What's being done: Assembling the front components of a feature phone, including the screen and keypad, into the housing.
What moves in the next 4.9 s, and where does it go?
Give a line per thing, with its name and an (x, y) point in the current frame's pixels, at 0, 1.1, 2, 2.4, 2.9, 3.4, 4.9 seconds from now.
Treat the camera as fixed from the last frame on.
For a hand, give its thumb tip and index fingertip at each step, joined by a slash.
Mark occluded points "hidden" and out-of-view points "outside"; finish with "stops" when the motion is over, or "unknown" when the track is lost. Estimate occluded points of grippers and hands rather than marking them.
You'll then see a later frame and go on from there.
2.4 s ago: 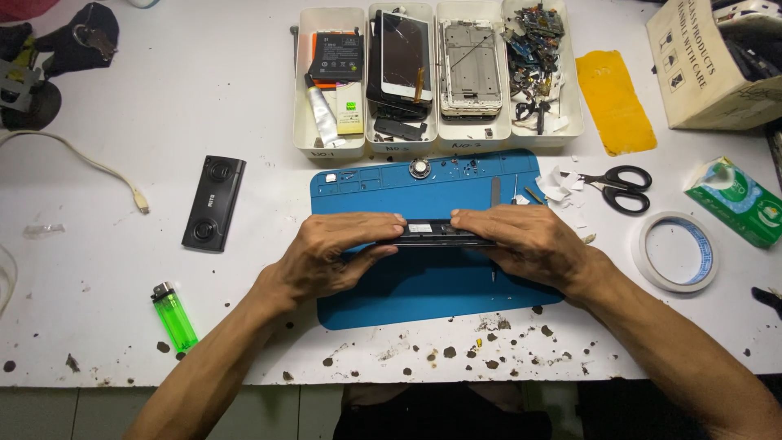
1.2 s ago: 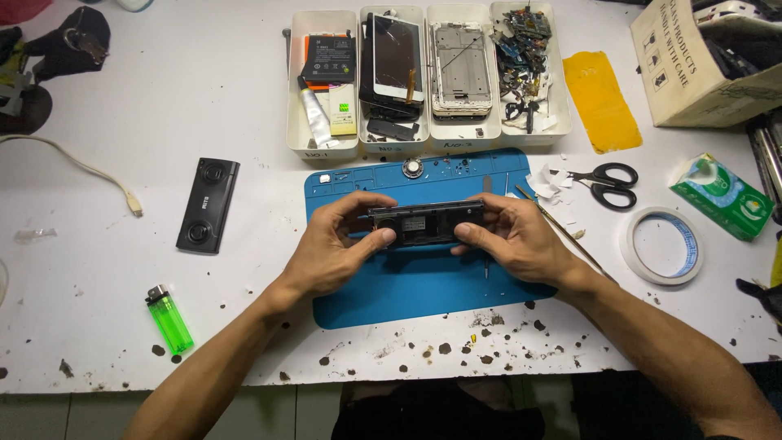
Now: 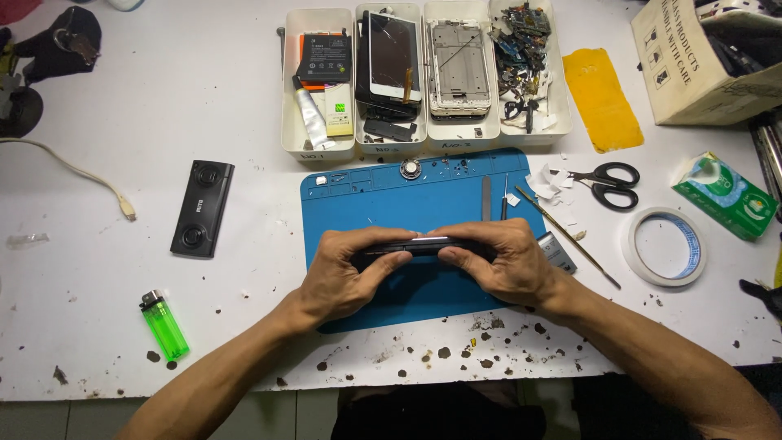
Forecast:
left hand: (404, 249)/(418, 231) (399, 257)/(394, 249) (385, 241)/(397, 216) (388, 243)/(399, 217) (387, 242)/(397, 218) (372, 216)/(397, 212) (410, 223)/(412, 226)
right hand: (446, 250)/(432, 235) (459, 271)/(456, 254) (470, 237)/(451, 201) (471, 239)/(450, 206) (468, 244)/(447, 211) (473, 213)/(451, 204) (433, 226)/(434, 255)

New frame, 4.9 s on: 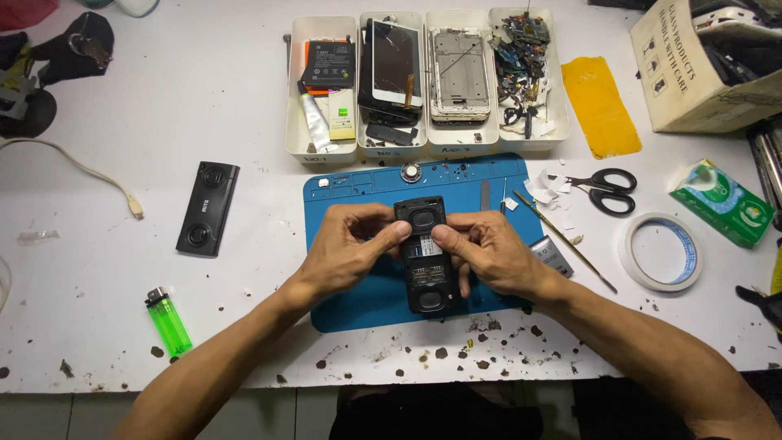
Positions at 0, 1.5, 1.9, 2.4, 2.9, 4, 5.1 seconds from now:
black feature phone: (425, 254) (424, 235) (423, 235) (425, 242) (423, 263) (417, 234) (437, 263)
left hand: (408, 226)/(411, 229) (408, 250)/(412, 245) (411, 249)/(415, 244) (416, 256)/(419, 251) (419, 255)/(416, 267) (397, 243)/(394, 205) (410, 261)/(416, 246)
right hand: (430, 229)/(431, 257) (436, 234)/(426, 249) (437, 232)/(446, 263) (422, 244)/(428, 257) (424, 254)/(426, 269) (441, 242)/(425, 228) (444, 271)/(427, 251)

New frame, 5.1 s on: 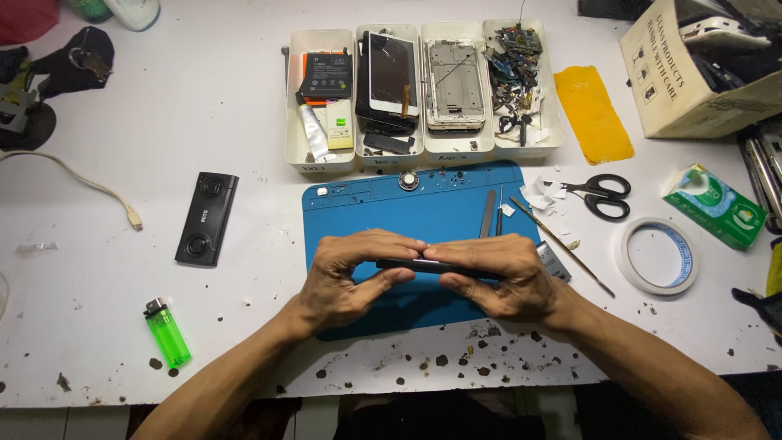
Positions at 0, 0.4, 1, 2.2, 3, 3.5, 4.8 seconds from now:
black feature phone: (437, 268) (447, 243) (439, 241) (440, 244) (438, 248) (434, 249) (435, 200)
left hand: (410, 266)/(417, 252) (394, 254)/(406, 195) (394, 248)/(399, 209) (382, 258)/(408, 211) (385, 237)/(407, 218) (390, 231)/(404, 221) (407, 244)/(412, 215)
right hand: (444, 276)/(427, 256) (445, 264)/(437, 244) (443, 261)/(439, 208) (448, 266)/(439, 217) (447, 272)/(437, 222) (445, 268)/(433, 222) (436, 249)/(422, 200)

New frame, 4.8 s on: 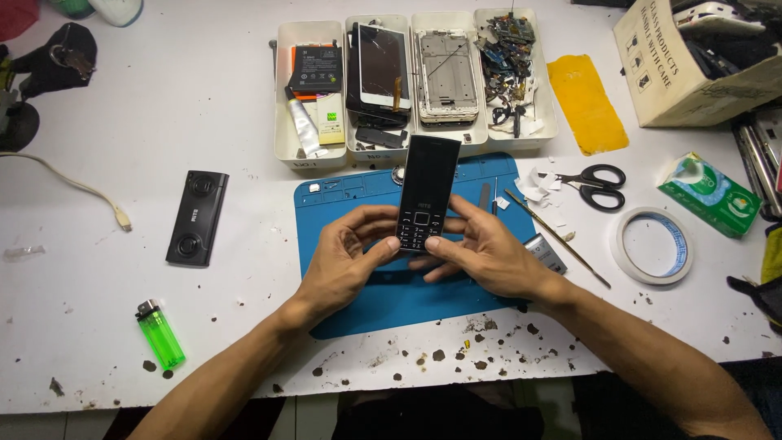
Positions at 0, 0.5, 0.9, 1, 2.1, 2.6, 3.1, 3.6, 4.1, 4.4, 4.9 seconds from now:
left hand: (401, 240)/(405, 210) (408, 225)/(420, 212) (412, 234)/(423, 204) (411, 236)/(422, 203) (402, 238)/(418, 187) (403, 242)/(417, 185) (417, 227)/(423, 199) (406, 220)/(419, 196) (412, 230)/(427, 200) (411, 237)/(424, 198) (412, 253)/(427, 205)
right hand: (429, 244)/(415, 195) (428, 235)/(412, 196) (430, 245)/(418, 201) (429, 246)/(417, 202) (425, 239)/(416, 176) (423, 239)/(413, 179) (430, 220)/(424, 185) (437, 219)/(425, 219) (441, 237)/(416, 205) (440, 235)/(414, 213) (440, 252)/(412, 227)

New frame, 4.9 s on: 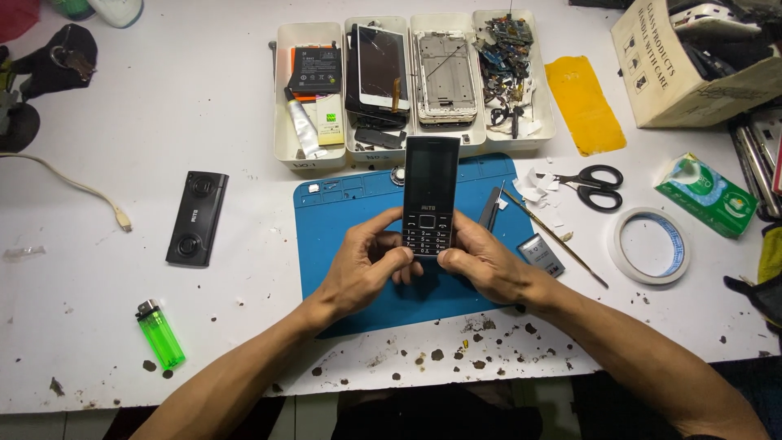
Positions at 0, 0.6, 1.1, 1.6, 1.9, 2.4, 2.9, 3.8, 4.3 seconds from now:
left hand: (410, 252)/(425, 204) (408, 258)/(428, 211) (411, 252)/(428, 210) (415, 242)/(428, 211) (418, 242)/(429, 209) (415, 256)/(428, 212) (411, 259)/(428, 212) (408, 264)/(429, 217) (409, 267)/(432, 220)
right hand: (437, 252)/(410, 226) (427, 252)/(413, 240) (416, 253)/(407, 246) (420, 248)/(403, 246) (421, 245)/(409, 252) (437, 248)/(419, 250) (428, 258)/(409, 253) (432, 264)/(408, 256) (437, 268)/(412, 260)

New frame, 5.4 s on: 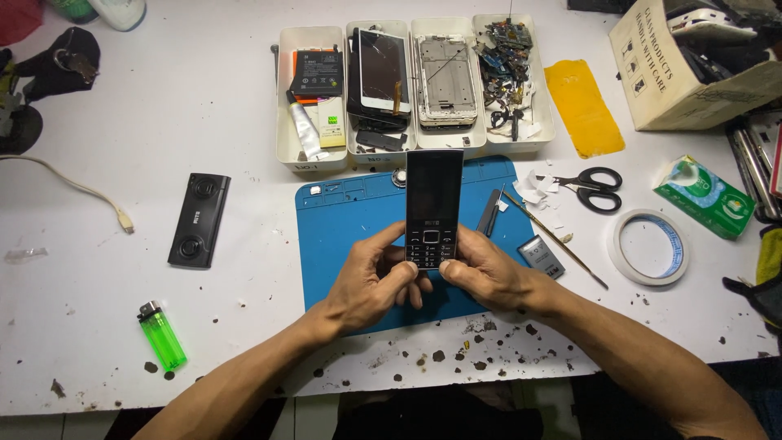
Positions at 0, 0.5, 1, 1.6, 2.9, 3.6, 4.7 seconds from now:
left hand: (412, 269)/(437, 222) (412, 264)/(436, 221) (412, 259)/(433, 219) (416, 253)/(431, 222) (416, 270)/(438, 222) (411, 270)/(435, 223) (410, 259)/(430, 225)
right hand: (439, 261)/(417, 253) (440, 260)/(417, 257) (440, 253)/(420, 257) (428, 248)/(416, 254) (424, 269)/(412, 262) (442, 267)/(417, 256) (442, 258)/(422, 263)

